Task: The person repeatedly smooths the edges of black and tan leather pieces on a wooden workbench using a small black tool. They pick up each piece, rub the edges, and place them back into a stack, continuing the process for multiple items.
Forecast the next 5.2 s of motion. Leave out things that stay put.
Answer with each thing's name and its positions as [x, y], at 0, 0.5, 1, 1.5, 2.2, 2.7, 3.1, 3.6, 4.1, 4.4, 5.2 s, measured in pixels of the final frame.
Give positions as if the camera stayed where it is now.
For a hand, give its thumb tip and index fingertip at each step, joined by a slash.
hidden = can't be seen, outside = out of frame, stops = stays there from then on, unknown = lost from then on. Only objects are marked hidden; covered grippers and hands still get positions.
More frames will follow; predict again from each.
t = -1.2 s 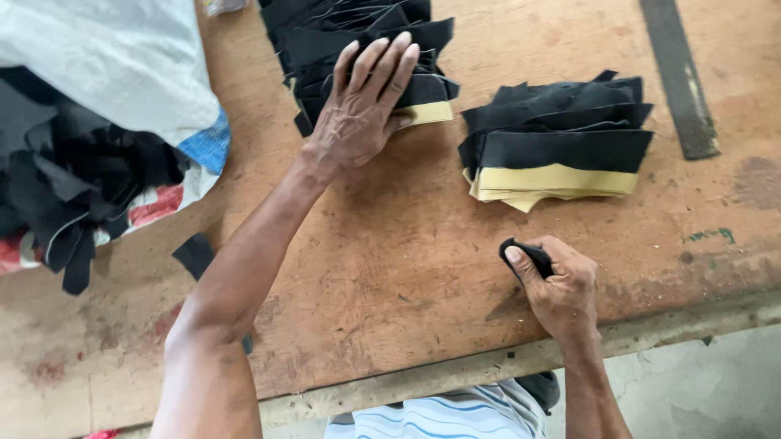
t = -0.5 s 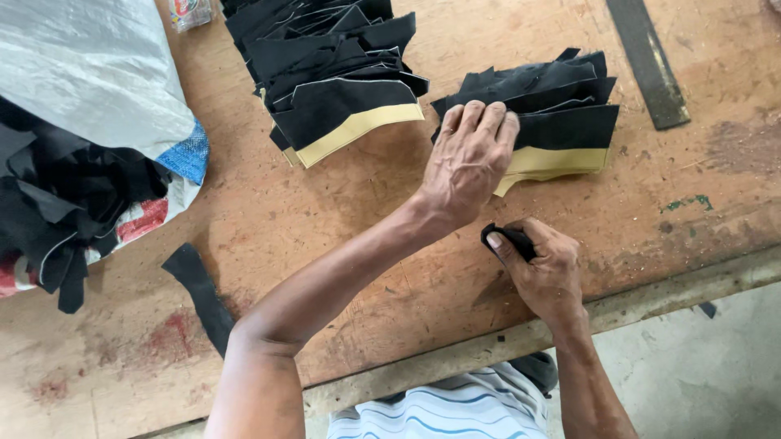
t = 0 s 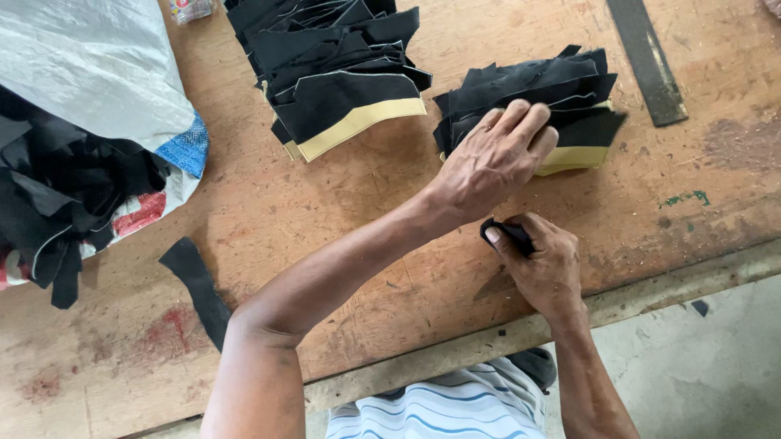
small black rubbing tool: [509, 235] [524, 239] [473, 223] [466, 254] [486, 290] [475, 269] [476, 257] [488, 260] [530, 321] [481, 274] [441, 226]
black and tan leather piece: [564, 141] [469, 149] [415, 216] [421, 212] [426, 217] [424, 215] [425, 214] [425, 219] [426, 220] [424, 220] [420, 215]
left hand: [536, 146]/[546, 131] [459, 173]/[462, 138] [426, 269]/[388, 205] [439, 274]/[397, 208] [442, 273]/[397, 208] [440, 276]/[395, 208] [441, 278]/[397, 209] stops
right hand: [488, 231]/[506, 230] [496, 227]/[504, 227] [450, 222]/[461, 224] [449, 256]/[468, 262] [471, 280]/[484, 277] [455, 260]/[471, 262] [466, 263]/[485, 271] [459, 245]/[477, 249] [510, 329]/[538, 339] [463, 275]/[485, 280] [432, 238]/[451, 239]

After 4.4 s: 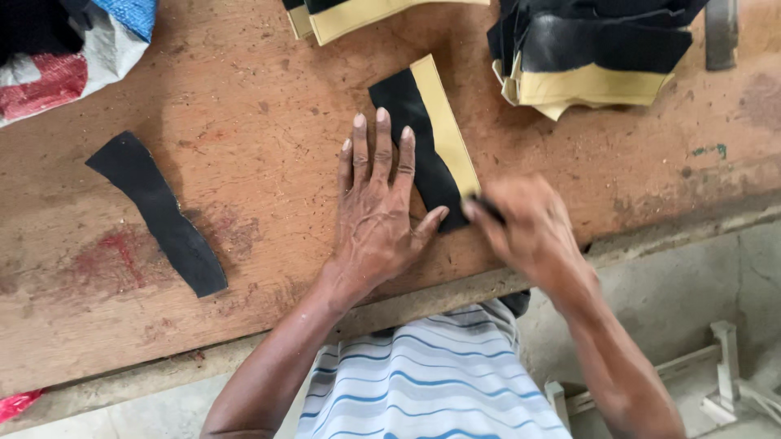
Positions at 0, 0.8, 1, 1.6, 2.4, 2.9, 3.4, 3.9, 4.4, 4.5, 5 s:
small black rubbing tool: [486, 207] [456, 150] [482, 198] [478, 192] [456, 157] [516, 239] [440, 136] [443, 125] [484, 200] [503, 200] [525, 179]
black and tan leather piece: [431, 141] [427, 134] [434, 145] [435, 150] [430, 144] [440, 151] [428, 179] [433, 185] [455, 169] [398, 106] outside
left hand: [444, 212]/[405, 127] [446, 214]/[405, 128] [447, 218]/[407, 129] [449, 224]/[409, 136] [448, 228]/[410, 140] [449, 221]/[407, 134] [446, 243]/[410, 160] [448, 251]/[413, 161] [438, 167]/[434, 134] [378, 119]/[387, 99] outside
right hand: [467, 208]/[488, 214] [443, 164]/[464, 167] [453, 186]/[470, 187] [446, 178]/[461, 177] [445, 172]/[463, 177] [488, 231]/[502, 227] [426, 134]/[437, 136] [427, 118]/[449, 138] [465, 194]/[469, 198] [480, 192]/[482, 197] [506, 169]/[509, 178]

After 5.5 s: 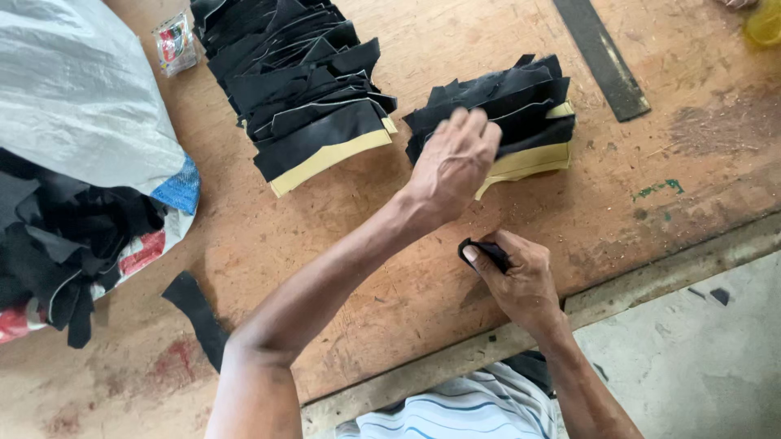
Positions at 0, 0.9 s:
small black rubbing tool: [488, 254] [502, 235]
black and tan leather piece: [525, 151] [396, 242]
left hand: [470, 154]/[485, 134] [399, 265]/[371, 233]
right hand: [467, 250]/[479, 248] [477, 227]/[489, 236]

